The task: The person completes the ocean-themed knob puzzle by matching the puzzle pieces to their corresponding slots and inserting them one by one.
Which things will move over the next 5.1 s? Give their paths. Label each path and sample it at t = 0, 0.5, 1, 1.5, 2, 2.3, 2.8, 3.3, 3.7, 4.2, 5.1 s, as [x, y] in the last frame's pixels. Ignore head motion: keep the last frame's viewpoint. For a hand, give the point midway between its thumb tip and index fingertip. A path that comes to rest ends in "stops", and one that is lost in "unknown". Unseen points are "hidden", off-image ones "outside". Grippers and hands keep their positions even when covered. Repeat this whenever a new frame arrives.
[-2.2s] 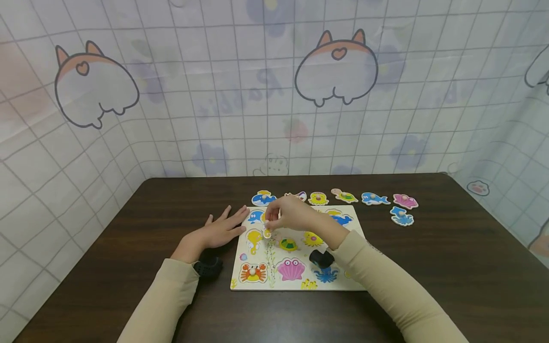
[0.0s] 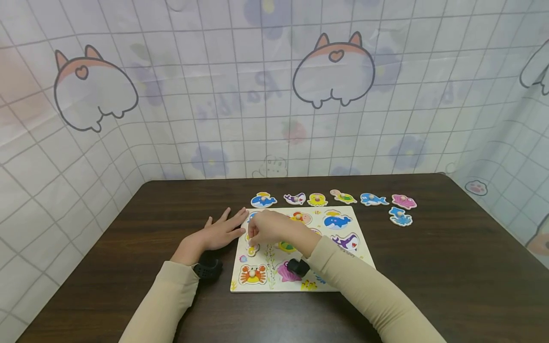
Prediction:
right hand: [252, 240] [252, 241] [252, 241] [253, 241] [253, 241] [253, 237] [290, 203] [340, 190] [366, 188] [384, 199] [392, 213]

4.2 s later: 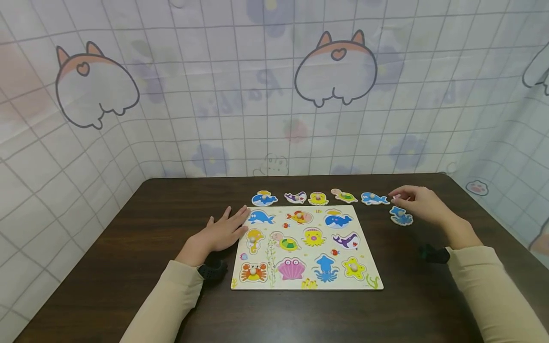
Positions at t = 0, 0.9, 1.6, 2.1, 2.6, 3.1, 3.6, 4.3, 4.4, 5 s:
blue squid puzzle piece: [401, 215] [400, 215] [386, 210] [367, 214] [346, 230] [332, 247] [326, 258] [325, 265] stops
right hand: [385, 198] [393, 213] [380, 208] [362, 212] [343, 227] [329, 244] [322, 252] [321, 259] stops

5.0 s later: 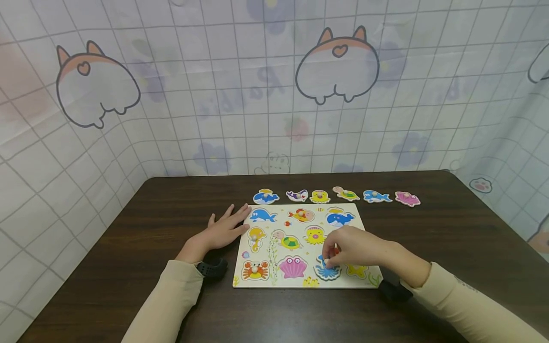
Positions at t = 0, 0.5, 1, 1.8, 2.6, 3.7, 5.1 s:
right hand: [321, 261] [321, 262] [322, 263] [322, 263] [323, 263] [387, 181] [401, 194]

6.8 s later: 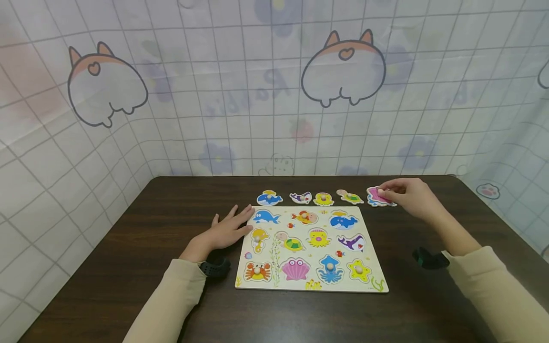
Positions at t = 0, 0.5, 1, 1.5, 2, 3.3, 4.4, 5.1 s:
pink shell puzzle piece: [380, 194] [360, 205] [337, 217] [320, 230] [305, 244] [296, 268] stops
right hand: [374, 191] [356, 202] [332, 215] [316, 225] [301, 238] [292, 262] [290, 265] [294, 252]

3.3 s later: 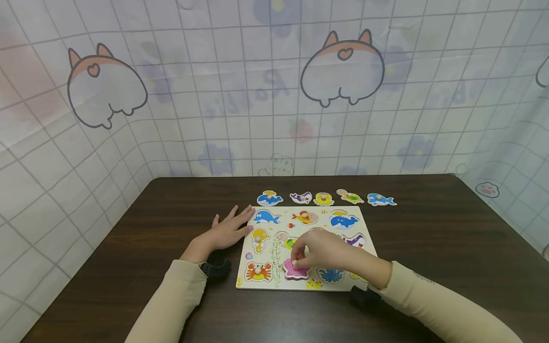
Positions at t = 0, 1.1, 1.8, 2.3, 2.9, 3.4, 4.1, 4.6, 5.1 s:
right hand: [292, 262] [290, 265] [294, 251] [314, 219] [350, 185] [370, 183] [373, 193] stops

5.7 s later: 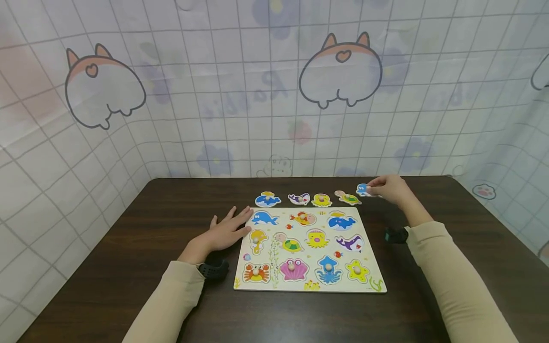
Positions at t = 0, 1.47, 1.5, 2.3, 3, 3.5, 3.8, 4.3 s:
light blue dolphin puzzle piece: [368, 190] [311, 193] [309, 193] [281, 202] [265, 213] stops
right hand: [363, 188] [308, 191] [307, 191] [280, 202] [264, 209] [262, 213] stops

